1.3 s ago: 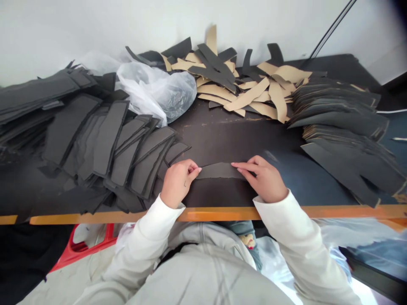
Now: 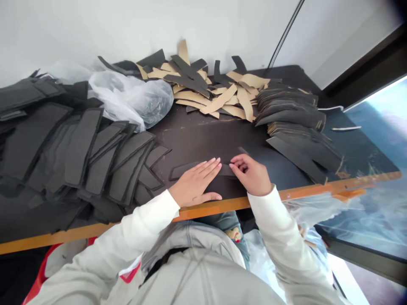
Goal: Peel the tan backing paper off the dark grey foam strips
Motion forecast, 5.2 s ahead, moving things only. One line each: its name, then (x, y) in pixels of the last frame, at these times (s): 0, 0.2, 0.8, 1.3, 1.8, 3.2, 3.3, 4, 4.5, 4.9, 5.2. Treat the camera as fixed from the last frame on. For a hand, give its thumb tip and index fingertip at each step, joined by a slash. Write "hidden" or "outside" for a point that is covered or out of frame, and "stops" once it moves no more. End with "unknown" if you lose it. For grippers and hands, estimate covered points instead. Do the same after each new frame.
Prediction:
dark grey foam strip: (215, 169) (217, 167) (218, 164) (183, 205) (183, 205) (183, 205) (183, 205) hidden hidden hidden hidden
pile of black-edged grey foam pieces: (73, 152) (73, 152) (73, 152) (73, 152) (73, 152) (73, 152) (73, 152) (73, 152) (73, 152) (86, 161) (89, 162)
left hand: (222, 201)/(222, 167) (222, 200)/(222, 166) (223, 197)/(221, 165) (223, 199)/(227, 172) (173, 170)/(178, 148) (184, 217)/(185, 194) (182, 227)/(184, 205) (35, 186)/(58, 163) (126, 141)/(127, 111) (152, 170)/(152, 143) (141, 171)/(138, 145)
right hand: (232, 165)/(231, 163) (229, 167)/(232, 163) (231, 168)/(232, 169) (240, 168)/(244, 163) (213, 189)/(218, 166) (243, 168)/(241, 159) (242, 165)/(239, 158) (227, 167)/(223, 166) (225, 170)/(219, 169) unknown

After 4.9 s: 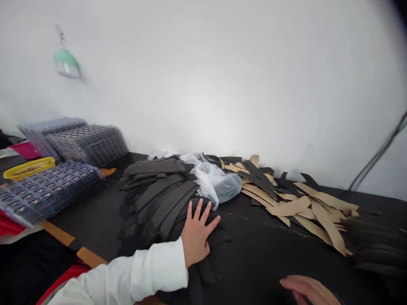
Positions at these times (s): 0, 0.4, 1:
pile of black-edged grey foam pieces: (167, 208) (165, 209) (153, 199)
left hand: (212, 249)/(223, 221) (204, 244)/(211, 217) (177, 231)/(186, 208)

